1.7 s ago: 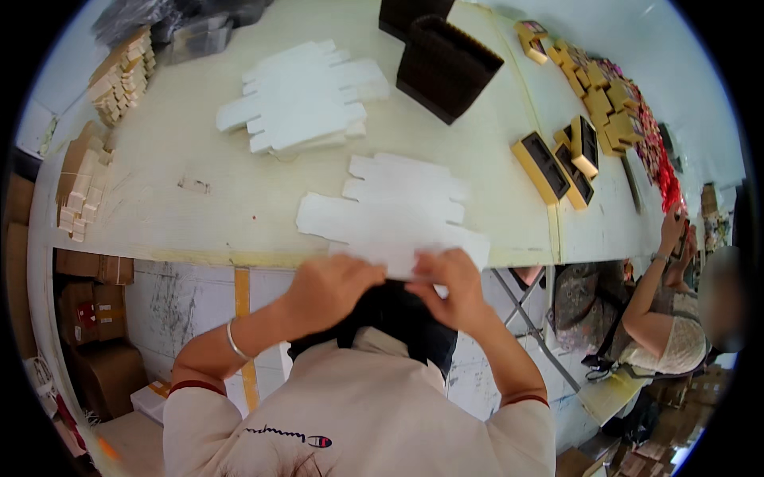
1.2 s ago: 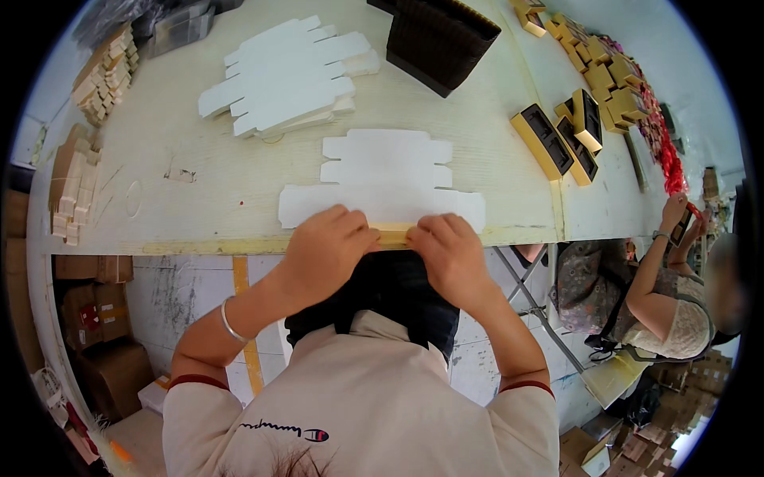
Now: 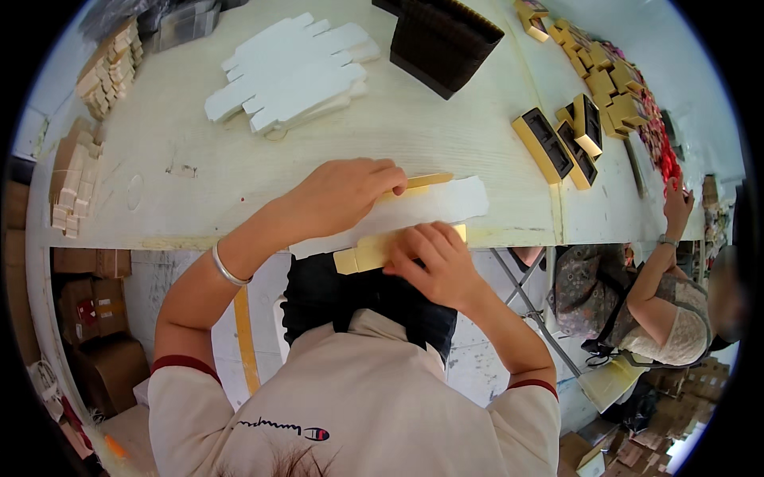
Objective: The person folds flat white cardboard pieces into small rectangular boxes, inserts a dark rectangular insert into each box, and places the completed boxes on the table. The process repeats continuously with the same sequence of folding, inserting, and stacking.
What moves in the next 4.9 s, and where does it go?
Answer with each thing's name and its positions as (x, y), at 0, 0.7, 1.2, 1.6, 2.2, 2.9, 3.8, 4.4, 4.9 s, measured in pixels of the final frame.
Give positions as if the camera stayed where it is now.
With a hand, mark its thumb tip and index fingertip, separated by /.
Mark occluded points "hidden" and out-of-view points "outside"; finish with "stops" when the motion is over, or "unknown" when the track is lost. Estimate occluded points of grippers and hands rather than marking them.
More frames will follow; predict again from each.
white and gold cardboard box blank: (388, 218) (385, 212) (407, 208) (402, 204) (396, 202) (397, 192) (396, 193) (404, 187) (380, 198)
left hand: (375, 191)/(392, 190) (377, 227)/(372, 209) (374, 272)/(390, 233) (387, 254)/(391, 244) (393, 252)/(393, 243) (382, 240)/(388, 203) (389, 251)/(386, 245) (368, 223)/(378, 193) (364, 250)/(361, 228)
right hand: (393, 262)/(397, 246) (402, 226)/(412, 214) (417, 269)/(417, 243) (403, 257)/(411, 247) (422, 272)/(407, 239) (407, 239)/(417, 209) (404, 252)/(406, 245) (411, 234)/(417, 228) (410, 244)/(411, 236)

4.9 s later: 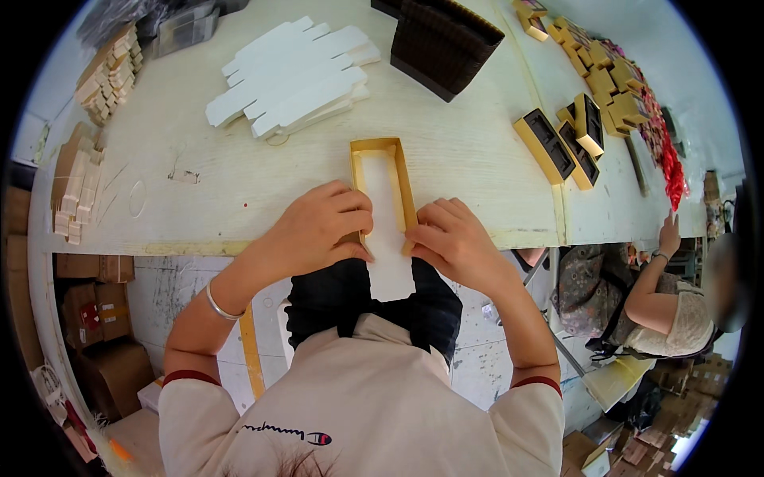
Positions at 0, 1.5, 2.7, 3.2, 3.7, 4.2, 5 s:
white and gold cardboard box blank: (383, 200) (376, 179) (371, 200) (391, 193) stops
dark brown plastic tray insert: (455, 18) (455, 18) (455, 18) (454, 15) (452, 17) (461, 18) (469, 65)
left hand: (367, 253)/(364, 231) (372, 225)/(372, 222) (358, 156)/(365, 155) (362, 189)/(362, 152) (362, 229)/(376, 161) (367, 229)/(375, 165) (374, 239)/(356, 134)
right hand: (414, 247)/(414, 238) (400, 232)/(393, 217) (385, 262)/(396, 243) (479, 30)/(485, 34) (479, 41)/(481, 48) (471, 43)/(483, 46) (530, 31)/(519, 68)

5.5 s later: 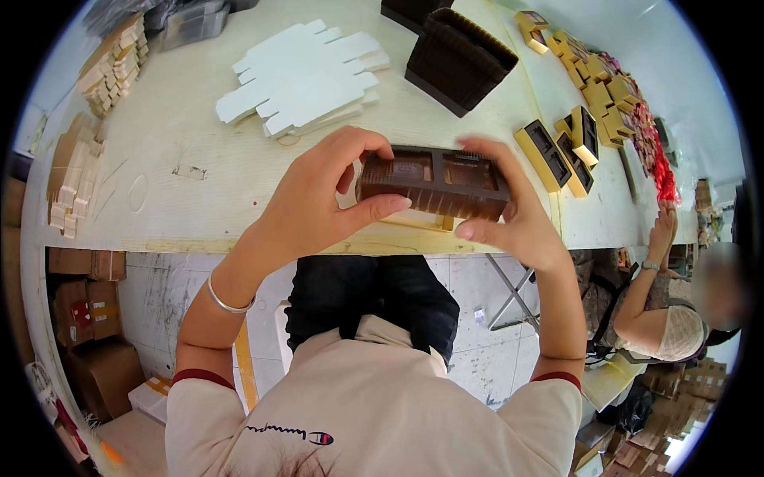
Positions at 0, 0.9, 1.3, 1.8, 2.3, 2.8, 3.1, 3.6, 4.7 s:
white and gold cardboard box blank: (412, 219) (396, 217) (392, 212) (390, 194) (390, 209) (538, 148) stops
dark brown plastic tray insert: (432, 181) (397, 209) (391, 207) (391, 189) (392, 202) (543, 145) stops
white and gold cardboard box blank: (300, 76) (300, 76) (300, 76) (300, 76) (300, 76) (294, 72) (295, 50) (398, 192) (388, 235)
left hand: (386, 220)/(390, 158) (365, 233)/(391, 176) (354, 227)/(399, 172) (391, 245)/(416, 192) (386, 265)/(398, 189) (316, 120)/(308, 102) (288, 101)/(291, 87) (387, 242)/(389, 221) (366, 212)/(378, 208)
right hand: (455, 214)/(465, 141) (435, 245)/(430, 195) (428, 254)/(416, 221) (415, 244)/(404, 216) (403, 263)/(421, 219) (542, 179)/(552, 160) (527, 197)/(538, 175) (421, 249)/(425, 229) (434, 280)/(420, 256)

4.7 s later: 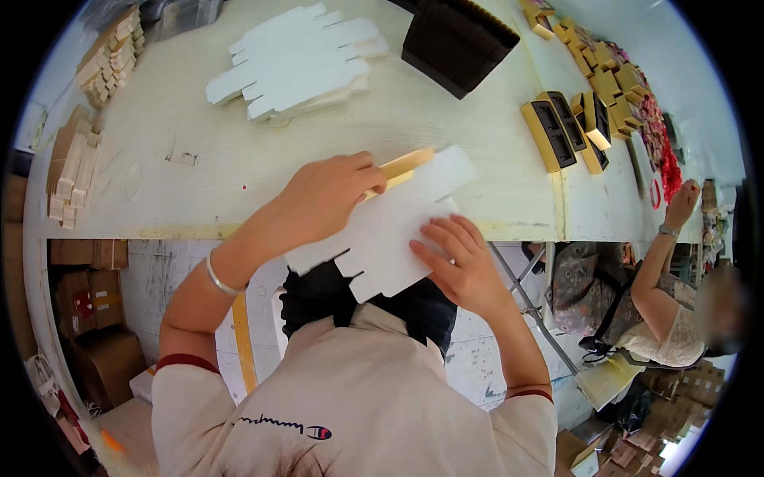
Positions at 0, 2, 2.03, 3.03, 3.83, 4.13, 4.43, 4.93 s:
white and gold cardboard box blank: (382, 221) (401, 203) (395, 198) (401, 191) (400, 175) (398, 176) (398, 176) (396, 169)
left hand: (360, 197)/(372, 193) (358, 269)/(371, 230) (366, 270)/(371, 233) (397, 245)/(386, 232) (388, 229)/(394, 201) (391, 230)/(389, 221) (389, 228)/(387, 222) (360, 205)/(380, 182)
right hand: (430, 269)/(415, 243) (406, 266)/(411, 240) (404, 266)/(409, 243) (418, 264)/(401, 227) (411, 232)/(413, 213) (411, 238)/(408, 220) (412, 234)/(411, 229) (432, 210)/(434, 202)

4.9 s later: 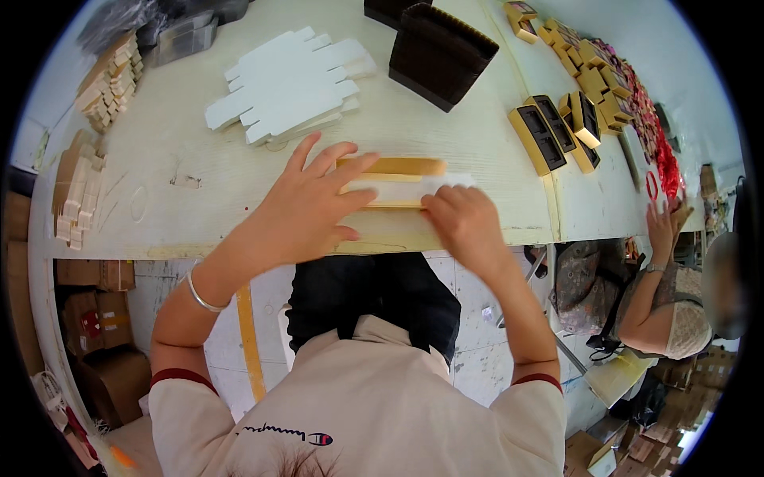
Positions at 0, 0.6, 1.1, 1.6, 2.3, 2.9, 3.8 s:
white and gold cardboard box blank: (384, 185) (377, 196) (371, 183) (371, 194) (370, 189) (390, 202) (371, 179)
left hand: (354, 221)/(371, 198) (363, 250)/(360, 237) (374, 233)/(378, 223) (374, 246)/(372, 229) (360, 236)/(364, 229) (362, 247)/(362, 246) (346, 224)/(343, 170)
right hand: (424, 221)/(425, 214) (398, 247)/(405, 232) (401, 245)/(390, 222) (394, 252)/(391, 239) (388, 240)/(380, 226) (411, 169)/(409, 163) (472, 70)/(480, 67)

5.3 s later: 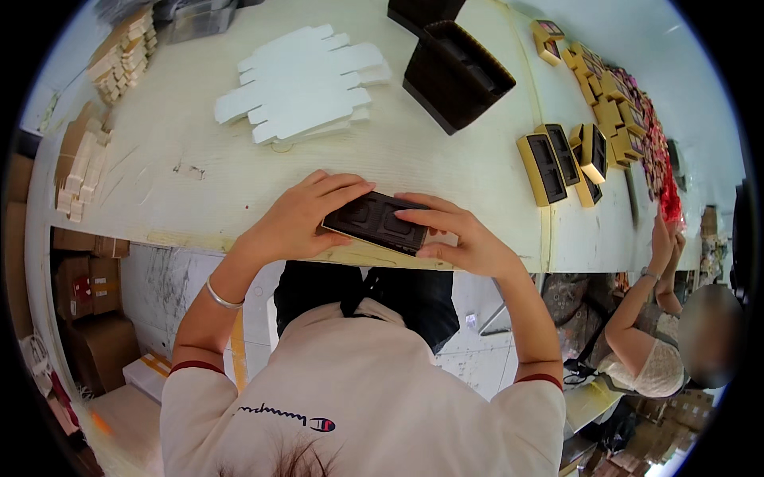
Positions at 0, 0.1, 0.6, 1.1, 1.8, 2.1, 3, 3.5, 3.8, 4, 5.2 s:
white and gold cardboard box blank: (374, 231) (373, 230) (360, 214) (362, 203) (532, 181) (536, 172) stops
dark brown plastic tray insert: (376, 222) (376, 221) (361, 210) (362, 200) (537, 179) (541, 166) stops
white and gold cardboard box blank: (301, 83) (301, 83) (301, 83) (301, 83) (295, 78) (295, 77) (413, 211) (409, 209) (424, 223) (406, 245) (403, 223)
left hand: (344, 244)/(370, 187) (340, 244)/(370, 187) (374, 260)/(379, 185) (377, 259)/(380, 188) (316, 142)/(306, 107) (294, 130)/(294, 109) (382, 270)/(388, 254) (389, 240)/(387, 229) (401, 268)/(391, 235) (369, 236)/(377, 231) (389, 227)/(398, 216)
right hand: (417, 262)/(397, 216) (412, 262)/(393, 220) (389, 261)/(375, 221) (392, 259)/(375, 227) (542, 218)/(549, 179) (530, 202)/(542, 171) (418, 271)/(422, 248) (423, 247)/(425, 246) (432, 268)/(422, 240) (471, 272)/(455, 241) (401, 242)/(406, 237)

